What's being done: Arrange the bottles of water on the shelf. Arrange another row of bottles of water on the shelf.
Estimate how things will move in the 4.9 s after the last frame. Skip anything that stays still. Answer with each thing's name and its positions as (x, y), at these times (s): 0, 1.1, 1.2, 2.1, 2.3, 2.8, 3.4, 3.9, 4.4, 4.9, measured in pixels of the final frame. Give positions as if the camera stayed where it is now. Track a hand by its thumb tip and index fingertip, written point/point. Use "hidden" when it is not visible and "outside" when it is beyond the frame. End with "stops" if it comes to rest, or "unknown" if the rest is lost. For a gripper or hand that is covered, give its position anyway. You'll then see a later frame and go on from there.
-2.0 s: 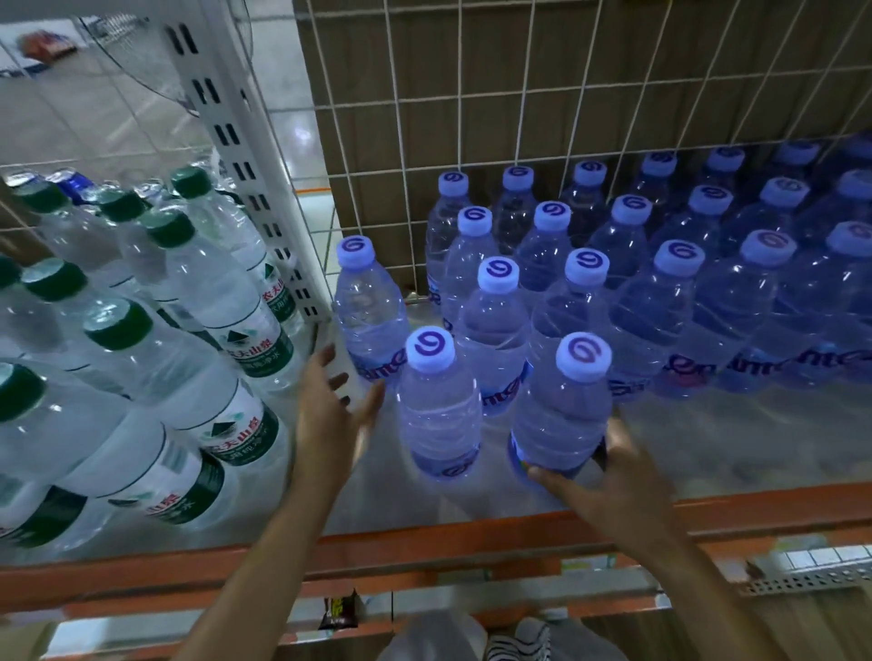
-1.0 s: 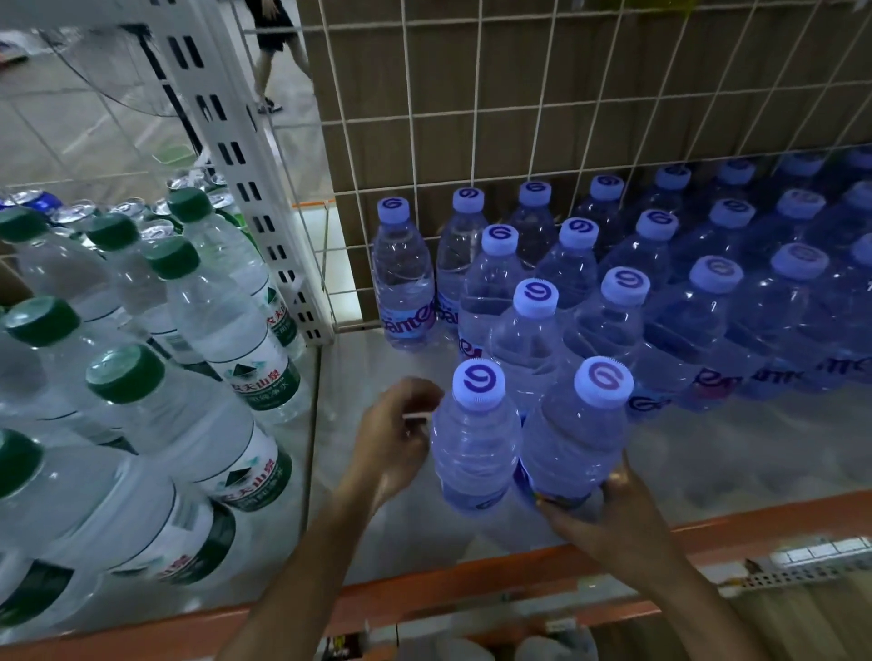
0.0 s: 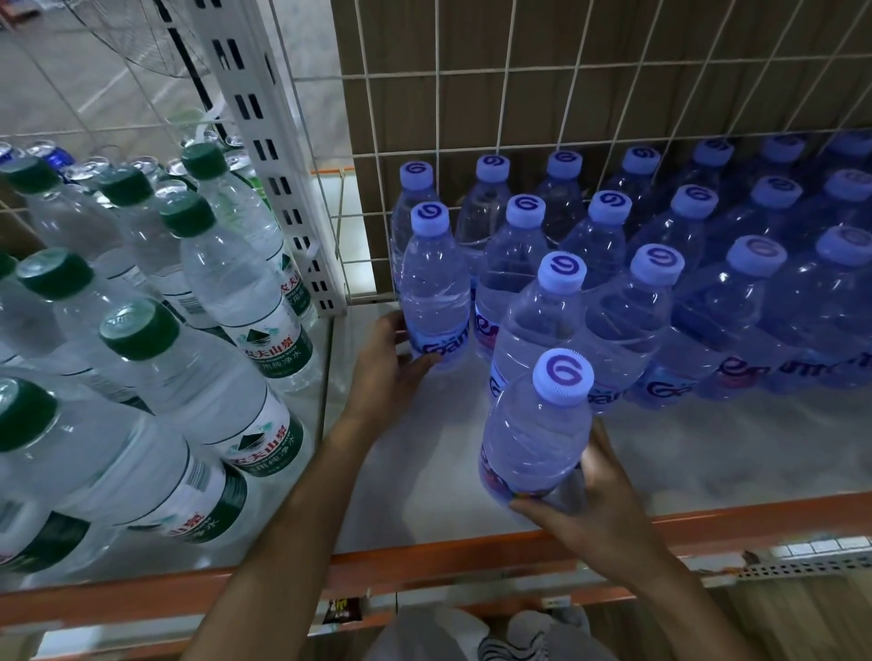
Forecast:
blue-capped water bottle: (435, 286) (426, 261) (426, 261) (426, 261) (426, 261) (426, 261) hidden hidden hidden hidden
blue-capped water bottle: (535, 429) (454, 344) (454, 343) (452, 349) (452, 349) (452, 349) hidden hidden hidden hidden
left hand: (432, 353)/(416, 316) (457, 415)/(434, 358) (457, 412)/(436, 356) (469, 428)/(409, 391) (480, 447)/(444, 401) (115, 641)/(124, 587) outside outside outside outside
right hand: (503, 502)/(533, 408) (523, 432)/(550, 404) (514, 429)/(552, 393) (578, 490)/(588, 429) (566, 502)/(577, 439) outside/(231, 516) outside outside outside outside

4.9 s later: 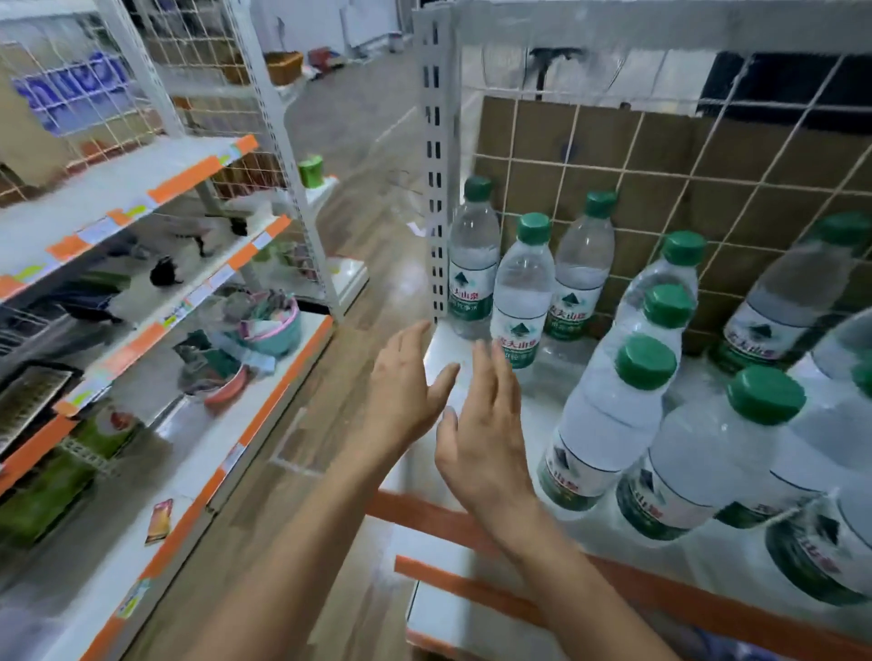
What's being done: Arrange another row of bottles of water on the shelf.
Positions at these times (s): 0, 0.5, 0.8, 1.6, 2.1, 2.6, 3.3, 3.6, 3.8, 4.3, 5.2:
green-capped water bottle: (473, 259) (473, 259) (478, 248) (471, 250) (473, 250) (474, 250) (476, 253) (477, 251) (484, 211) stops
green-capped water bottle: (523, 293) (523, 293) (531, 291) (513, 261) (511, 252) (505, 240) stops
green-capped water bottle: (582, 270) (582, 270) (582, 270) (582, 270) (582, 270) (581, 268) (575, 270) (570, 266) (554, 247) stops
green-capped water bottle: (599, 429) (599, 429) (599, 429) (599, 429) (599, 429) (599, 429) (599, 429) (599, 429) (599, 429) (599, 429) (518, 374)
left hand: (452, 359)/(424, 317) (472, 323)/(450, 295) (478, 323)/(456, 305) (470, 323)/(445, 299) (472, 319)/(444, 298) (471, 316)/(453, 314) (469, 317)/(452, 318) (467, 317)/(454, 318) (492, 348)/(492, 344) (560, 409)/(570, 387) (490, 440)/(496, 385)
right hand: (454, 410)/(483, 344) (478, 348)/(543, 335) (495, 345)/(553, 327) (488, 328)/(541, 305) (496, 325)/(528, 326) (540, 329)/(601, 324) (537, 327)/(585, 319) (519, 335)/(581, 324) (487, 325)/(511, 292) (649, 344)/(644, 318) (482, 437)/(531, 400)

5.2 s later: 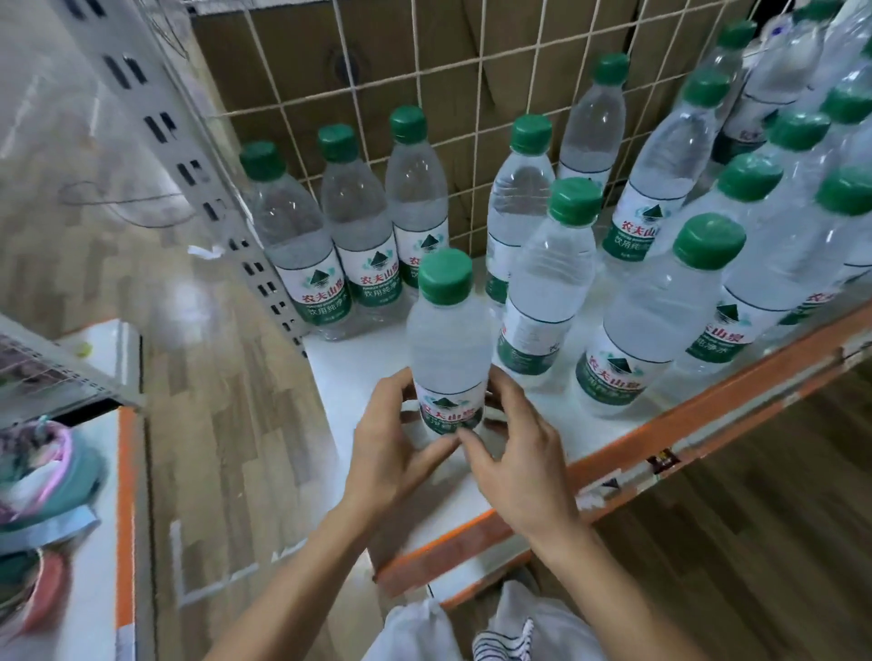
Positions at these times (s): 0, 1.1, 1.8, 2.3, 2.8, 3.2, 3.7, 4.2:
green-capped water bottle: (448, 348) (319, 282) stops
green-capped water bottle: (548, 279) (548, 279) (548, 279) (520, 280) (415, 269) (388, 256) stops
left hand: (466, 429)/(430, 372) (361, 356)/(308, 322) (477, 365)/(456, 321) (523, 361)/(495, 315) (444, 375)/(395, 326) (428, 380)/(378, 330) (445, 375)/(403, 336) (503, 340)/(470, 288)
right hand: (455, 431)/(476, 364) (359, 354)/(356, 295) (512, 374)/(509, 351) (522, 379)/(547, 336) (420, 355)/(440, 301) (387, 336)/(418, 296) (405, 336)/(426, 295) (493, 301)/(544, 264)

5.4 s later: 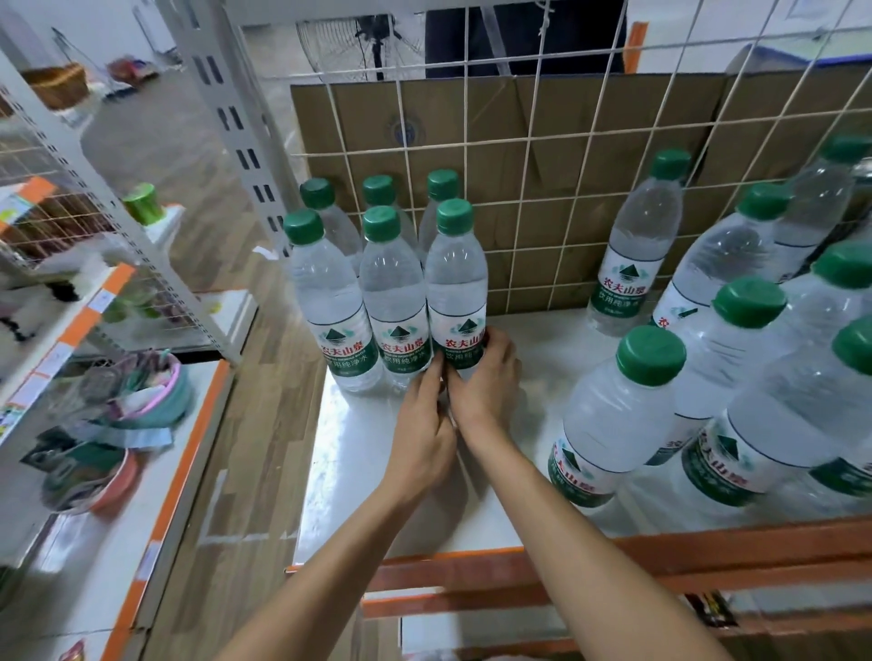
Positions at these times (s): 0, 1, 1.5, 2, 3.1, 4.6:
green-capped water bottle: (610, 420) (613, 416) (556, 322) (517, 252) (505, 214) (505, 214)
green-capped water bottle: (708, 361) (708, 361) (708, 361) (708, 361) (690, 360) (516, 285)
left hand: (446, 408)/(440, 350) (582, 510)/(584, 431) (536, 397)/(521, 362) (526, 391)/(503, 326) (647, 439)/(649, 391) (510, 394)/(501, 354)
right hand: (449, 358)/(485, 333) (589, 507)/(634, 490) (536, 400)/(577, 362) (517, 325)/(527, 296) (621, 434)/(601, 429) (510, 354)/(534, 322)

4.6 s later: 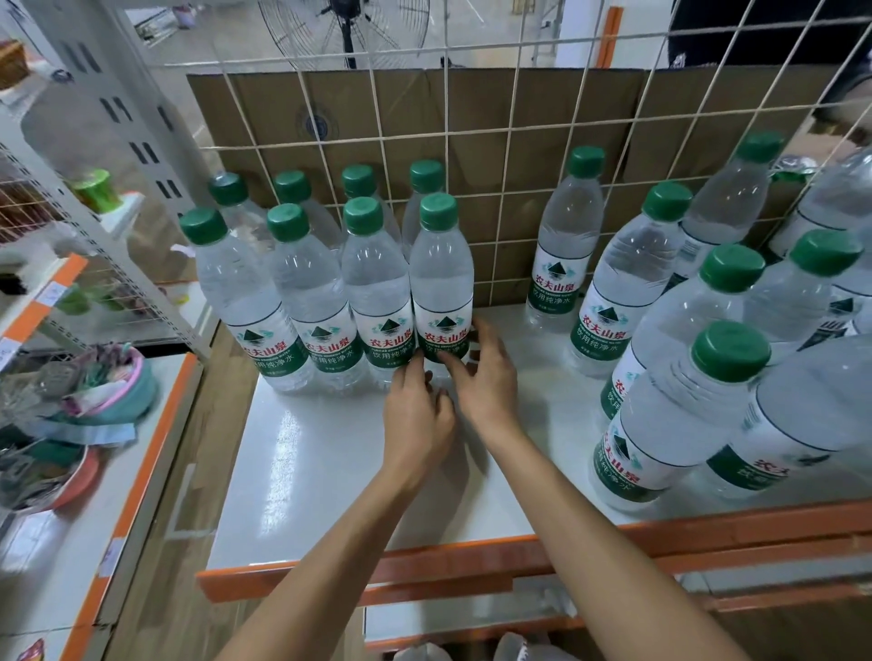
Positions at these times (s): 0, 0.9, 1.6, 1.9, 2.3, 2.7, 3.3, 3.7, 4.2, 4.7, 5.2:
green-capped water bottle: (674, 416) (674, 416) (674, 416) (674, 416) (674, 416) (674, 416) (670, 413) (578, 367) (516, 281) (506, 279) (518, 266)
green-capped water bottle: (565, 243) (565, 243) (531, 240) (498, 240) (493, 242) (508, 207) stops
left hand: (437, 393)/(430, 353) (544, 329)/(514, 295) (538, 323)/(504, 292) (543, 333)/(483, 291) (535, 348)/(479, 301) (544, 367)/(568, 334) (649, 493)/(612, 433) (589, 441)/(549, 389) (515, 393)/(486, 341) (508, 381)/(481, 340) (516, 385)/(518, 358)
right hand: (438, 353)/(464, 320) (572, 125)/(574, 115) (520, 192)/(510, 179) (477, 199)/(476, 169) (475, 191)/(475, 161) (664, 163)/(626, 146) (728, 392)/(654, 350) (553, 438)/(585, 365) (508, 344)/(527, 309) (496, 361)/(519, 316) (523, 361)/(523, 313)

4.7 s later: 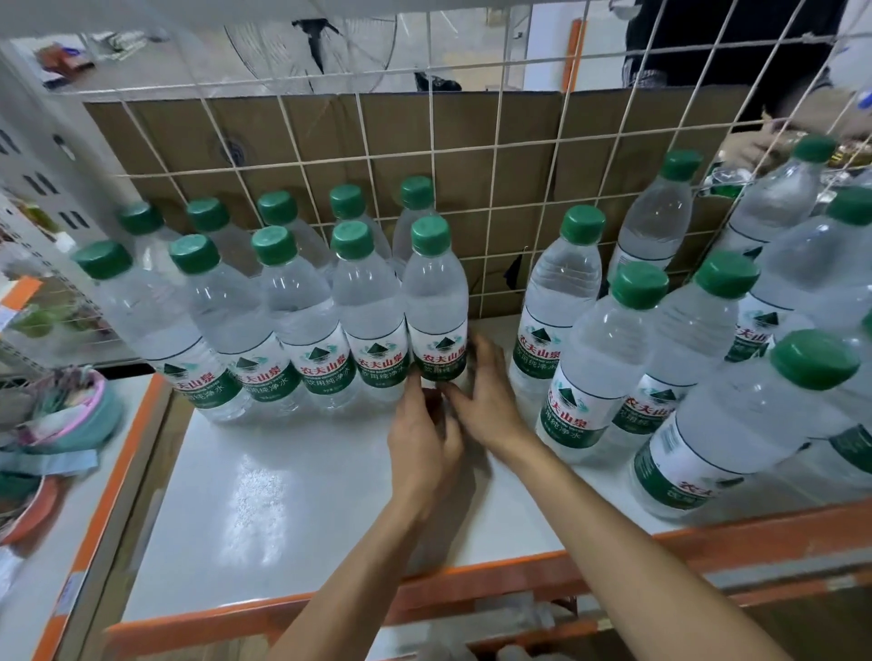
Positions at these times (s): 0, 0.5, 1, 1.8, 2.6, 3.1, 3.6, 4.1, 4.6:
green-capped water bottle: (559, 297) (559, 297) (559, 297) (530, 243) (521, 239) (521, 239) (514, 243) (480, 245) (480, 227)
green-capped water bottle: (599, 358) (599, 358) (599, 358) (599, 358) (580, 326) (555, 318) (468, 347) (466, 353) (493, 337)
left hand: (448, 403)/(423, 361) (454, 408)/(456, 380) (532, 379)/(506, 335) (527, 321)/(493, 316) (558, 420)/(526, 354) (558, 402)/(521, 362) (482, 431)/(450, 379) (480, 436)/(449, 378) (510, 426)/(471, 387)
right hand: (438, 382)/(462, 335) (464, 382)/(464, 332) (552, 439)/(549, 441) (568, 432)/(588, 407) (544, 413)/(576, 401) (577, 376)/(569, 378) (491, 307)/(521, 276) (460, 318)/(489, 282) (538, 387)/(512, 361)

